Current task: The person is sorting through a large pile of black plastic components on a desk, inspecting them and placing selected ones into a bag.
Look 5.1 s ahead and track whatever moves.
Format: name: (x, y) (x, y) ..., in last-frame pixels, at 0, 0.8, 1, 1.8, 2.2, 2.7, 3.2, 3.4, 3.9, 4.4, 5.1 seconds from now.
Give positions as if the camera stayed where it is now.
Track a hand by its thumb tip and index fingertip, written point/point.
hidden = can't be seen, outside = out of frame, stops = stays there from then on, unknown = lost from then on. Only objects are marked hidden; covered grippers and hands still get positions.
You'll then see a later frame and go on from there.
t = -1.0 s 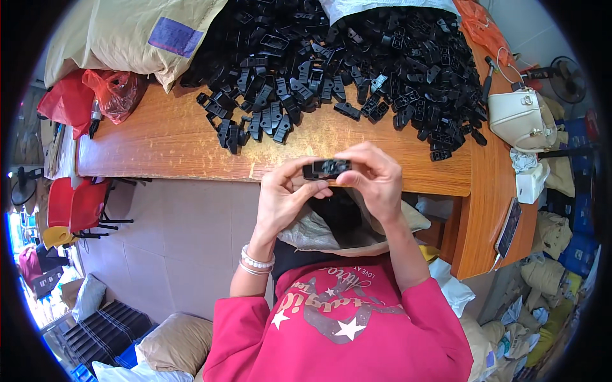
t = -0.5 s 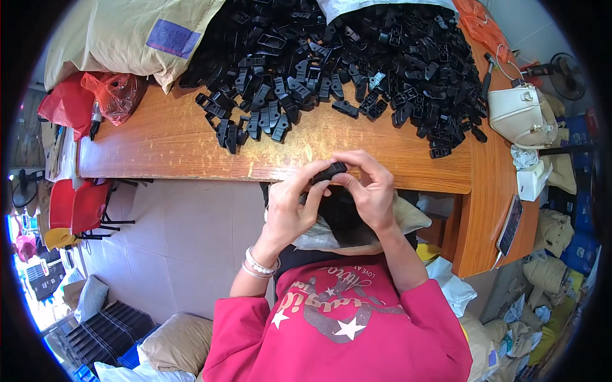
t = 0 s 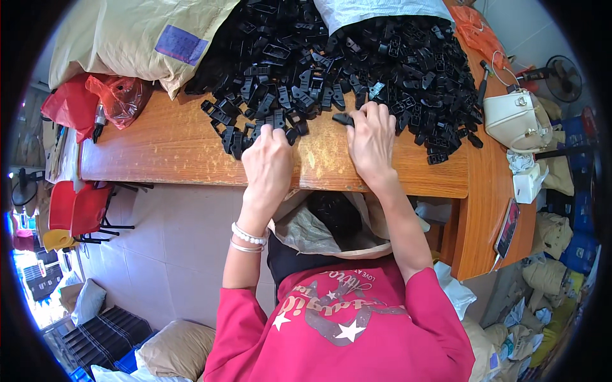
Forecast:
black plastic clip insert: (344, 119) (333, 172) (339, 174) hidden hidden hidden hidden hidden hidden hidden hidden
black plastic clip housing: (278, 130) (318, 172) (326, 174) hidden hidden hidden hidden hidden hidden hidden hidden
black plastic clip insert: (375, 118) (375, 118) (375, 118) (377, 126) (358, 149) (350, 157) hidden hidden hidden hidden hidden
black plastic clip housing: hidden (299, 126) (299, 126) (303, 128) (329, 155) (337, 163) hidden hidden hidden hidden hidden
black plastic clip insert: (367, 112) (367, 112) (367, 112) (367, 112) (367, 112) (367, 112) (367, 113) (365, 119) (337, 151) (336, 156) hidden
black plastic clip housing: hidden hidden hidden hidden hidden hidden (253, 120) (267, 130) (327, 159) (324, 158) hidden
left hand: (280, 144)/(277, 141) (324, 182)/(324, 156) (322, 186)/(326, 161) (298, 142)/(300, 135) (336, 161)/(327, 138) (340, 171)/(343, 154) (267, 114)/(257, 115) (280, 122)/(273, 122) (330, 167)/(328, 149) (328, 169)/(328, 149) (267, 109)/(267, 104)
right hand: (351, 126)/(353, 113) (337, 179)/(337, 166) (334, 183)/(343, 166) (378, 136)/(376, 121) (361, 159)/(363, 142) (353, 166)/(348, 151) (376, 128)/(368, 118) (370, 126)/(366, 112) (354, 162)/(350, 150) (347, 167)/(343, 155) (354, 108)/(351, 98)

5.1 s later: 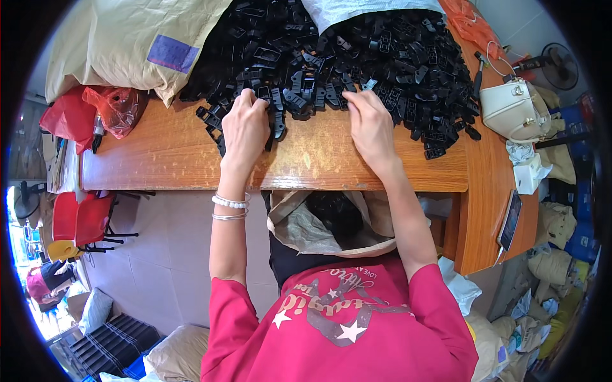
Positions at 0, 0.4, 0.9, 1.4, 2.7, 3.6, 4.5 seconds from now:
black plastic clip insert: (345, 100) (344, 121) (334, 148) (340, 157) hidden hidden hidden
black plastic clip housing: (258, 98) (310, 149) (320, 152) (323, 159) hidden hidden hidden
heap of black plastic parts: (360, 68) (360, 68) (360, 68) (360, 68) (373, 95) (360, 115) (360, 115)
left hand: (264, 112)/(264, 106) (322, 148)/(309, 128) (331, 160)/(332, 149) (332, 168)/(332, 152) (367, 97)/(358, 74) (291, 161)/(279, 157) (321, 231)/(315, 231)
right hand: (350, 107)/(347, 96) (353, 136)/(350, 120) (349, 161)/(343, 149) (346, 170)/(340, 157) (372, 133)/(401, 105) (411, 167)/(412, 147) (430, 158)/(427, 147)

